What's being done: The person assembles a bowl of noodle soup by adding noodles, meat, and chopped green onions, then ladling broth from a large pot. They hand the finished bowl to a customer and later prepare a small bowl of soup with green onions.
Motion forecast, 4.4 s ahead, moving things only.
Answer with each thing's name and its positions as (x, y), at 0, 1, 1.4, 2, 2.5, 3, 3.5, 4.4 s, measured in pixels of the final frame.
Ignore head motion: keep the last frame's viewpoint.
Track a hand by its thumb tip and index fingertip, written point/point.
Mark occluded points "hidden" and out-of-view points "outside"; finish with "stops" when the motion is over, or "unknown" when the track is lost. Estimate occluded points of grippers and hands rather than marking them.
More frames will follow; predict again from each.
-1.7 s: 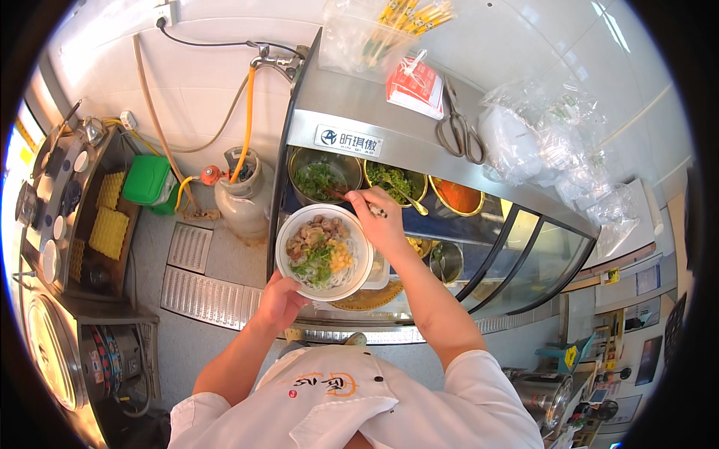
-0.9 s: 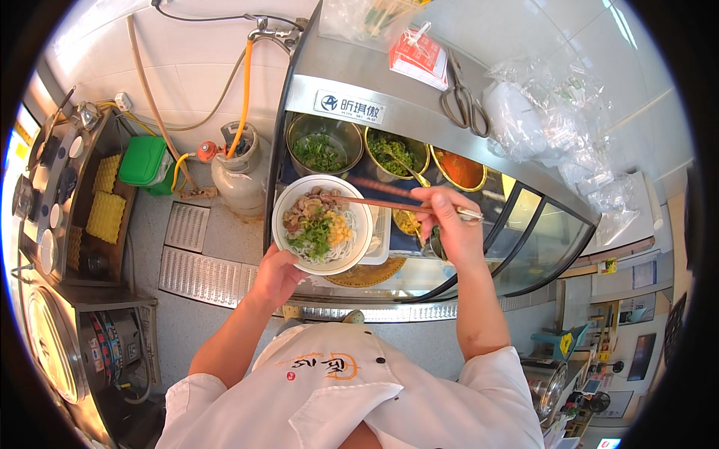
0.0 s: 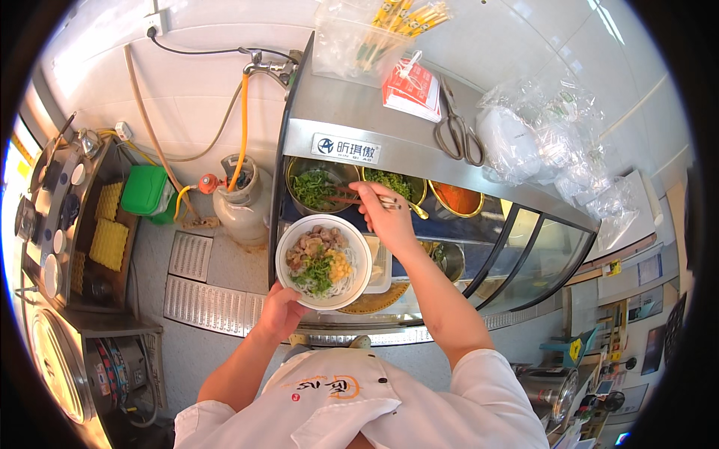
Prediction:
white bowl of noodles: (324, 262) (326, 268) (327, 266) (326, 274) (322, 337) outside outside outside
pair of long brown chopsticks: (359, 199) (364, 211) (398, 257) (384, 228) (342, 244) hidden hidden hidden
left hand: (298, 296)/(305, 271) (303, 301)/(308, 275) (305, 299)/(309, 272) (302, 308)/(307, 276) (308, 379)/(305, 347) outside outside outside
right hand: (363, 187)/(352, 188) (380, 202)/(364, 205) (425, 247)/(405, 249) (400, 224)/(390, 222) (378, 254)/(362, 232) (328, 432)/(313, 428) outside unknown

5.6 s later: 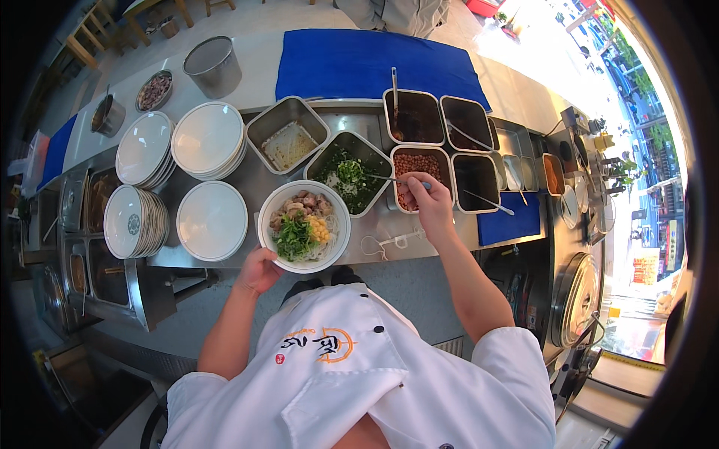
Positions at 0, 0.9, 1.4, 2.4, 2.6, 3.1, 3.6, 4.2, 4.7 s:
white bowl of noodles: (303, 226) (304, 228) (305, 225) (291, 217) (305, 201) (356, 171) (381, 160) stops
steel pan of chopped green onions: (348, 174) (348, 174) (348, 174) (348, 174) (363, 184) (372, 206) stops
small metal spoon: (376, 176) (366, 199) (378, 177) (372, 187) hidden hidden hidden hidden hidden
small metal sauce ladle: (395, 101) (395, 101) (395, 101) (395, 101) (395, 101) (398, 104) (417, 131) (424, 129) (422, 133)
left hand: (273, 256)/(284, 230) (277, 260)/(285, 236) (276, 258)/(285, 231) (262, 252)/(268, 222) (279, 243)/(283, 210) (341, 208)/(334, 181) (366, 190)/(363, 169) (364, 183)/(363, 165) (366, 181)/(364, 163)
right hand: (410, 180)/(401, 178) (376, 204)/(372, 202) (413, 186)/(404, 183) (373, 199)/(376, 201) (387, 192)/(393, 175) (407, 72)/(407, 75) (450, 130)/(445, 127) (453, 121)/(449, 119) (454, 119)/(446, 122)

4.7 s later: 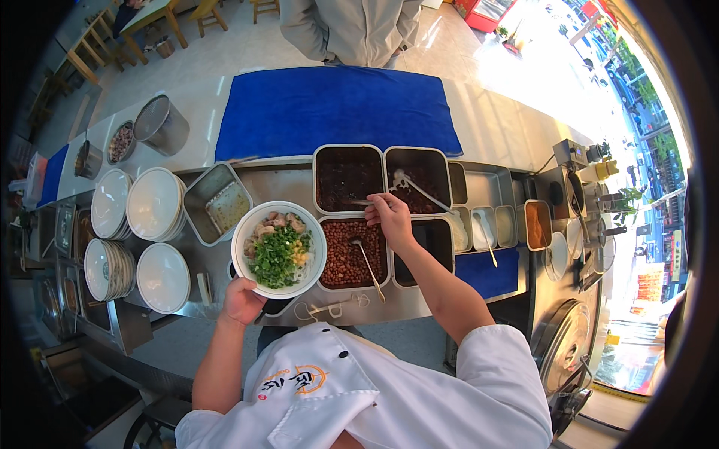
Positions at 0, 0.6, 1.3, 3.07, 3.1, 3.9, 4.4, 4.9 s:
white bowl of noodles: (279, 249) (275, 238) (279, 208) (287, 201) (284, 201) (134, 422) (98, 431) hidden
small metal sauce ladle: (355, 202) (365, 200) (375, 202) (392, 180) (393, 181) hidden hidden hidden
left hand: (252, 283)/(261, 256) (249, 276)/(259, 250) (258, 248)/(265, 222) (262, 240)/(274, 213) (260, 242)/(273, 214) (147, 442)/(137, 423) (110, 448)/(104, 437) unknown
right hand: (375, 198)/(367, 200) (405, 203)/(394, 202) (419, 212)/(409, 208) (439, 207)/(426, 198) (441, 204)/(429, 196) (142, 411)/(129, 407) (76, 396)/(76, 394) unknown

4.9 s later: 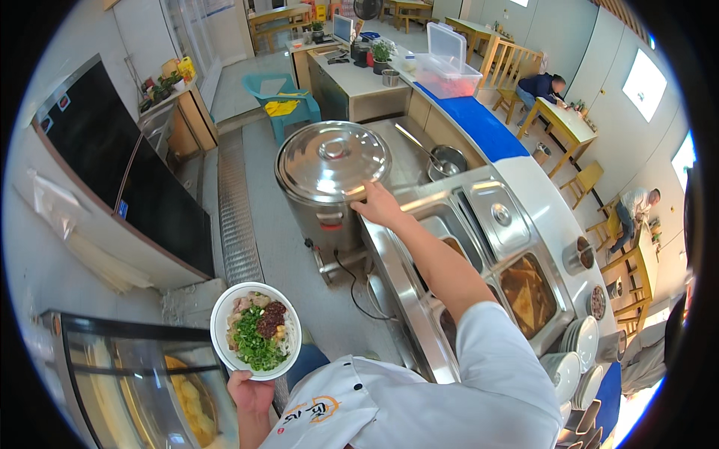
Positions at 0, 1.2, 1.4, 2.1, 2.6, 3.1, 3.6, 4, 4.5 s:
white bowl of noodles: (256, 331) (247, 122) (253, 118) (253, 123) (253, 136) stops
round steel pot lid: (334, 159) (379, 185) stops
long steel soup ladle: (421, 148) (421, 148) (421, 148) (411, 136) (324, 185) (322, 205) (324, 191) (315, 186) (301, 192)
left hand: (247, 374)/(244, 340) (226, 129)/(239, 126) (237, 123)/(247, 121) (235, 127)/(245, 126) (232, 140)/(245, 140) stops
right hand: (355, 204)/(365, 182) (372, 152)/(386, 148) (390, 99)/(388, 109) (374, 97)/(374, 98) (280, 158)/(285, 165) (279, 169)/(280, 174) (257, 155)/(259, 160) (234, 150)/(239, 154) (220, 157)/(225, 161)

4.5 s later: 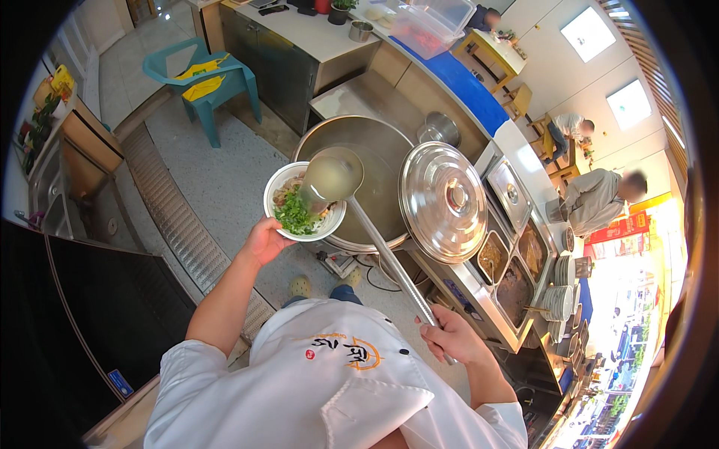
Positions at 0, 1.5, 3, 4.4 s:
white bowl of noodles: (304, 201) (304, 202) (343, 196) (525, 320)
long steel soup ladle: (379, 242) (366, 225) (446, 120) (561, 262)
left hand: (280, 224)/(289, 208) (279, 225)/(289, 208) (342, 226)/(336, 203) (527, 329)/(525, 317)
right hand: (421, 329)/(418, 325) (412, 317)/(419, 303) (442, 112)/(442, 111) (543, 343)/(534, 335)

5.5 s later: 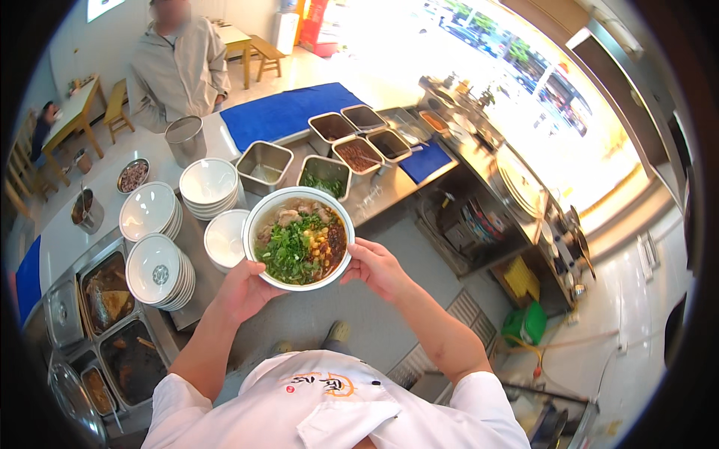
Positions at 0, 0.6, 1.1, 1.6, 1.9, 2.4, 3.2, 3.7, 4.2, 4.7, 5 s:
white bowl of noodles: (299, 238) (289, 99) (258, 101) (257, 110) (257, 110) (257, 110) hidden hidden hidden hidden hidden
nearly empty steel pan of minced garlic: (265, 166) (265, 166) (265, 166) (265, 166) (265, 166) (265, 166) (265, 166) (259, 147) (266, 224) (291, 419) outside
left hand: (263, 266)/(279, 242) (273, 95)/(281, 97) (243, 97)/(249, 100) (230, 119)/(236, 120) (225, 133)/(226, 135) (322, 170)/(316, 175) (279, 167)/(278, 177) (264, 148)/(264, 150) (301, 235)/(299, 236) (336, 444)/(334, 444) outside
right hand: (352, 245)/(335, 245) (320, 93)/(312, 98) (278, 95)/(273, 98) (283, 99)/(285, 104) (336, 91)/(332, 93) (389, 160)/(384, 163) (387, 192)/(385, 193) (374, 192)/(371, 193) (369, 208)/(364, 210) (321, 361)/(317, 358) outside

